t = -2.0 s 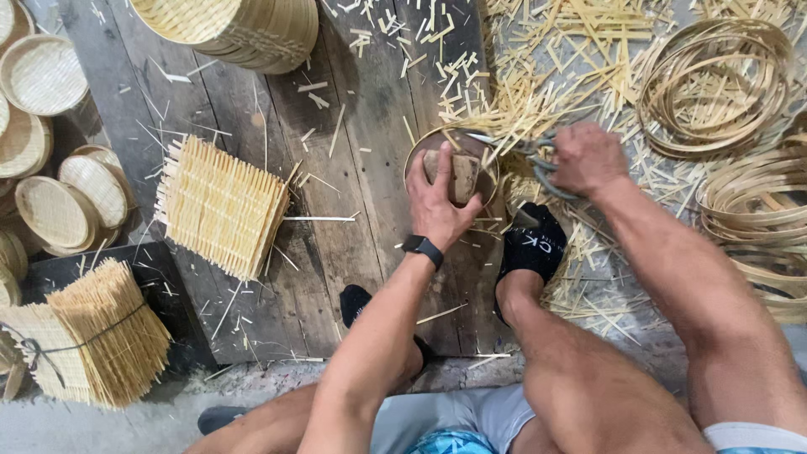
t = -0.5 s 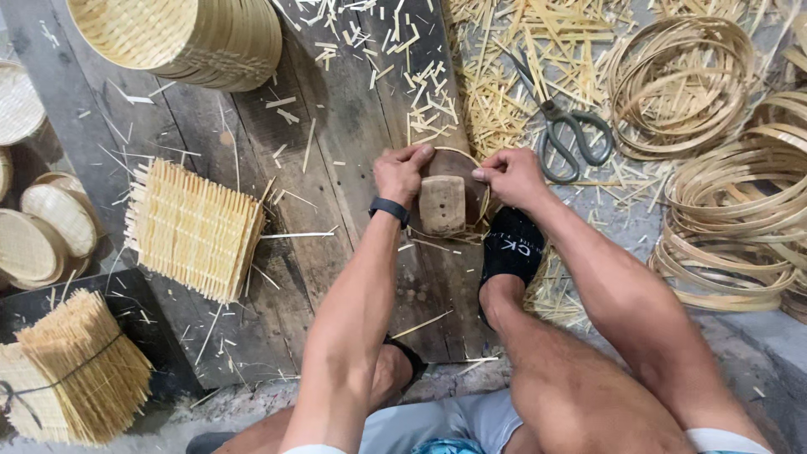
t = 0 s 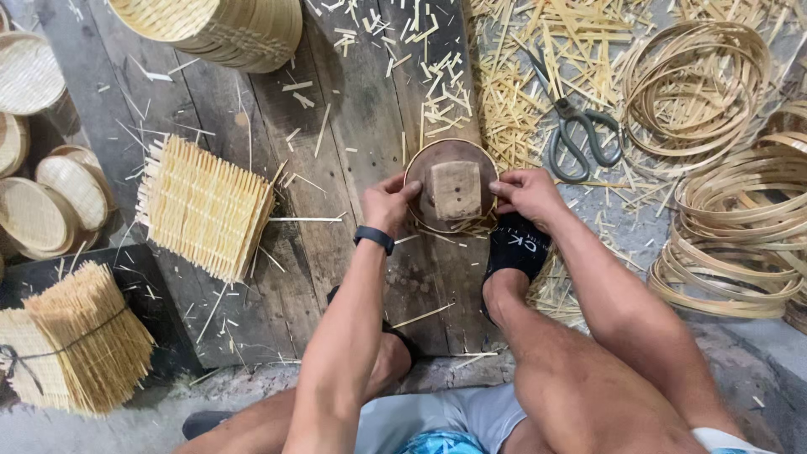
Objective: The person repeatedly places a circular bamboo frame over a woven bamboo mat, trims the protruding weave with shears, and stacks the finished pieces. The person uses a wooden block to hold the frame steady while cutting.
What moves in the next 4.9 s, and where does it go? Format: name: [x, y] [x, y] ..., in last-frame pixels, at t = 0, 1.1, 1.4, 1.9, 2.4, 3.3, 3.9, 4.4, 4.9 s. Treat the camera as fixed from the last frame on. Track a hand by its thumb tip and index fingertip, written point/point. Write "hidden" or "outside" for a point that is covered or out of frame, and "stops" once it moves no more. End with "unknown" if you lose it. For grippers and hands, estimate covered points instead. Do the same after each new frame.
round wooden block with handle: [453, 185] [474, 181] [493, 191] [493, 218] [498, 210] [443, 176] [434, 172] stops
round woven bamboo tray: [451, 185] [451, 167] [425, 171] [411, 148] outside stops
woven bamboo mat: [206, 207] [206, 207] [206, 207] [206, 207] [206, 207] [206, 207] [201, 201] [241, 197] [192, 209]
left hand: [416, 185]/[408, 176] [443, 193]/[436, 167] [384, 153]/[397, 160] [430, 201]/[437, 179] [198, 22]/[207, 1] [399, 164]/[400, 155] [253, 216]/[240, 204] [313, 223]/[271, 188] [245, 214]/[245, 177]
right hand: [493, 186]/[494, 187] [464, 194]/[486, 166] [514, 199]/[497, 191] [518, 220]/[499, 197] [521, 210]/[499, 215] [480, 161]/[464, 166] [497, 190]/[491, 193] stops

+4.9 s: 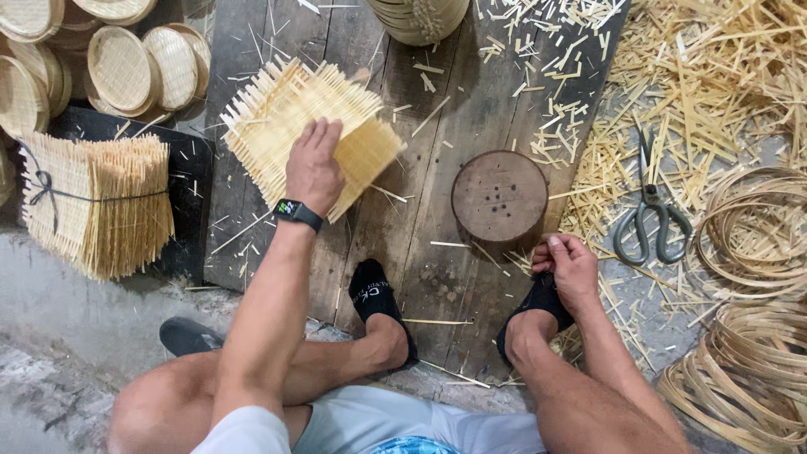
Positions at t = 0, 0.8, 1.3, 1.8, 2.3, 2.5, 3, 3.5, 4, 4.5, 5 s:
woven bamboo mat: [300, 129] [504, 199] stops
circular bamboo frame: hidden hidden hidden hidden outside [693, 257] [594, 327] [569, 352] [537, 198] [512, 245] [504, 192]
left hand: [326, 157]/[343, 124] [453, 192]/[442, 178] [448, 191]/[439, 174] [405, 171]/[374, 144] [454, 184]/[452, 167] [610, 283]/[661, 279] [604, 281]/[628, 250] [529, 181]/[511, 257] [431, 127]/[463, 151] [478, 158]/[454, 183] [463, 165]/[459, 159]
right hand: [553, 238]/[543, 239] [546, 210]/[551, 206] [643, 184]/[631, 188] [763, 266]/outside outside [776, 263]/[766, 256] [640, 307]/[667, 278] [543, 292]/[541, 291] [691, 207]/[622, 215] [600, 192]/[593, 240] [555, 198]/[564, 191]

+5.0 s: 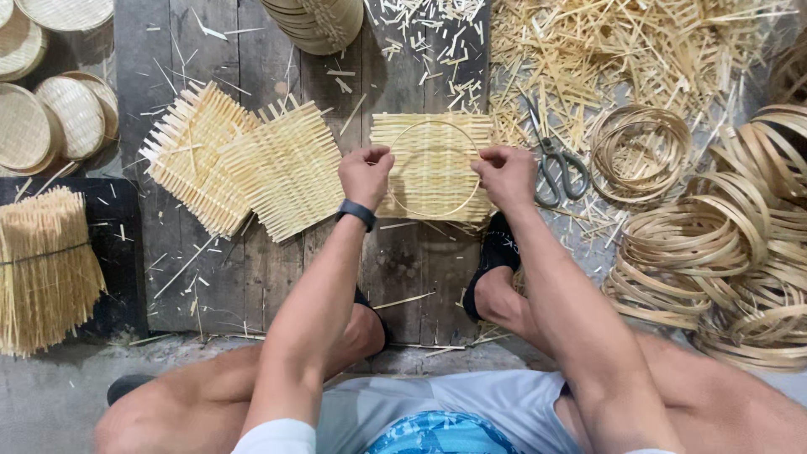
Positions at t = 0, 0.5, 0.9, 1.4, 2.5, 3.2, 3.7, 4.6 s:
metal shears: [549, 151] [549, 151] [549, 151] [549, 151] [549, 151] [549, 151] [544, 153] [509, 203]
woven bamboo mat: [432, 166] [432, 166] [432, 166] [432, 166] [430, 164] [431, 165] [449, 167] [453, 154]
left hand: [391, 152]/[387, 149] [387, 167]/[380, 161] [385, 166]/[380, 159] [389, 168]/[384, 162] [427, 129]/[428, 131] [428, 154]/[419, 132] [442, 223]/[449, 193] [463, 196]/[433, 145]
right hand: [475, 164]/[481, 157] [469, 168]/[474, 159] [470, 163]/[474, 156] [471, 164]/[475, 158] [432, 158]/[440, 139] [551, 119]/[563, 135] [541, 196]/[562, 177] [500, 217]/[528, 209]

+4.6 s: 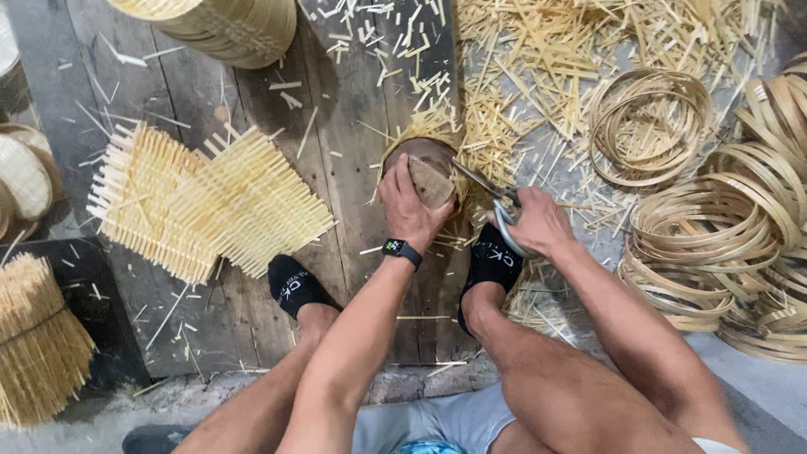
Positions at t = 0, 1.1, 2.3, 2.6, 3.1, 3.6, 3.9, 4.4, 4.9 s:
metal shears: [501, 199] [503, 167] [491, 164] [486, 160] [491, 163] [490, 164] [483, 164] [500, 169] [513, 157]
round wooden block with handle: [425, 175] [423, 181] [424, 183] [423, 184] [420, 184] [417, 182] [420, 185] [423, 188] [427, 193]
woven bamboo mat: [425, 169] [425, 178] [424, 181] [422, 182] [417, 182] [416, 182] [417, 185] [421, 187] [424, 191]
circular bamboo frame: [424, 175] [423, 181] [424, 183] [422, 184] [418, 184] [416, 182] [417, 185] [421, 187] [424, 191]
left hand: [448, 203]/[404, 154] [452, 206]/[399, 157] [452, 201]/[407, 159] [441, 208]/[420, 159] [444, 214]/[424, 163] [436, 208]/[415, 160] [432, 208]/[413, 154] [422, 218]/[436, 166] [428, 222]/[446, 176]
right hand: [491, 217]/[523, 202] [519, 176]/[539, 169] [511, 173]/[528, 162] [514, 171]/[522, 162] [517, 172]/[525, 170] [509, 178]/[523, 166] [505, 176]/[519, 159] [514, 184]/[526, 165] [526, 174]/[541, 170]

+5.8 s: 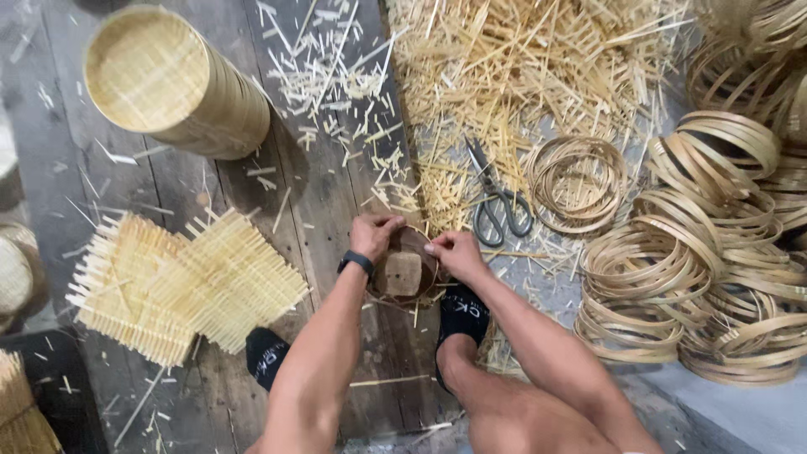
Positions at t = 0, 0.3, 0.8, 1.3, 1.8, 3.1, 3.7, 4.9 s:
round wooden block with handle: [402, 267] [397, 263] [392, 248] [393, 246] [412, 260] [443, 271] [445, 269] [396, 240]
woven bamboo mat: [402, 265] [398, 263] [394, 254] [386, 249] [392, 249] [130, 81] [140, 74] hidden
woven bamboo mat: [228, 280] [228, 280] [228, 280] [228, 280] [228, 280] [228, 280] [228, 280] [242, 267]
circular bamboo frame: [402, 265] [398, 263] [394, 254] [386, 249] [392, 249] [130, 81] [140, 74] hidden
left hand: [397, 221]/[393, 217] [366, 253]/[360, 251] [364, 265]/[373, 263] [368, 263]/[371, 259] [389, 245]/[390, 232] [174, 115]/[183, 106] [182, 120]/[181, 99] [213, 282]/[205, 287]
right hand: [428, 248]/[434, 248] [430, 261]/[433, 263] [431, 263]/[427, 266] [427, 258]/[422, 262] [403, 275]/[414, 246] [462, 276]/[447, 263] [465, 277]/[449, 265] [438, 256]/[436, 267]

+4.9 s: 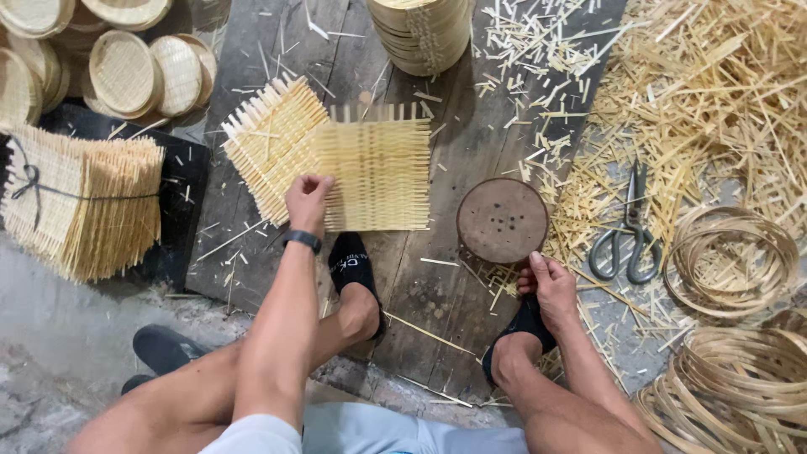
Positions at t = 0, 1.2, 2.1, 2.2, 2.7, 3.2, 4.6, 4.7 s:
woven bamboo mat: [373, 172] [504, 220] stops
circular bamboo frame: hidden hidden [732, 268] [735, 264] outside [615, 268] [514, 258] [515, 260]
left hand: [332, 173]/[323, 173] [452, 213]/[440, 198] [397, 180]/[386, 166] [403, 177]/[393, 161] [509, 245]/[510, 230] [550, 226]/[581, 229] [490, 184]/[481, 206] [490, 186]/[474, 211]
right hand: [536, 256]/[526, 266] [535, 240]/[540, 234] [694, 312]/[685, 307] [722, 311]/[706, 309] outside [719, 324]/outside [599, 222]/[583, 260] [588, 222]/[583, 263]

